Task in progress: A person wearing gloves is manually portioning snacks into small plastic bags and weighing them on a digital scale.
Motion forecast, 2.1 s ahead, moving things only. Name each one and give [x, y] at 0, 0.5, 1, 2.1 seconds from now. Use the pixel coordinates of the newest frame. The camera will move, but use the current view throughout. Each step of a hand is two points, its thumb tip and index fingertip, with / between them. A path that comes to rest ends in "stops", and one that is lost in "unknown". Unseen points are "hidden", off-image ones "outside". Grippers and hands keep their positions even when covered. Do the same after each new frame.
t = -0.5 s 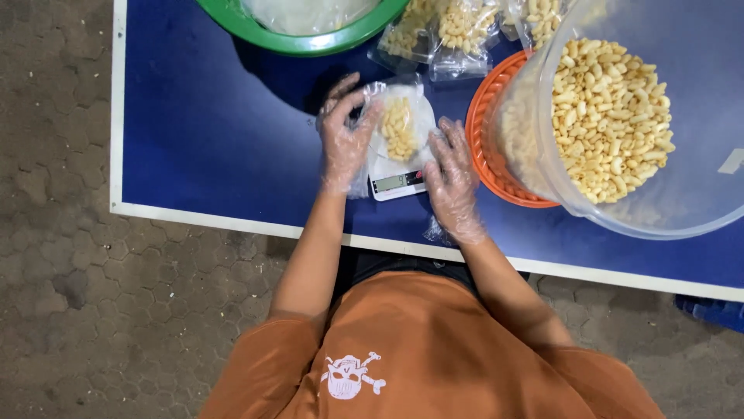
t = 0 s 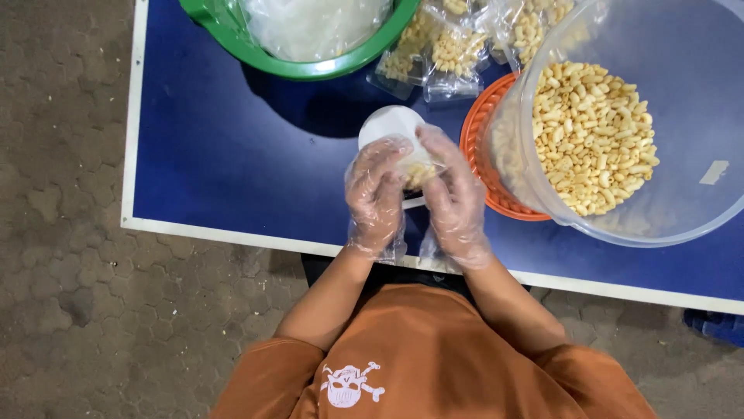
small clear plastic bag of snacks: [416, 172] [421, 188] [409, 195] [418, 164]
left hand: [406, 169]/[408, 151] [423, 172]/[417, 164] [410, 165]/[408, 165] [442, 184]/[434, 179]
right hand: [430, 186]/[420, 136] [419, 176]/[433, 166] [411, 178]/[426, 164] [415, 163]/[421, 161]

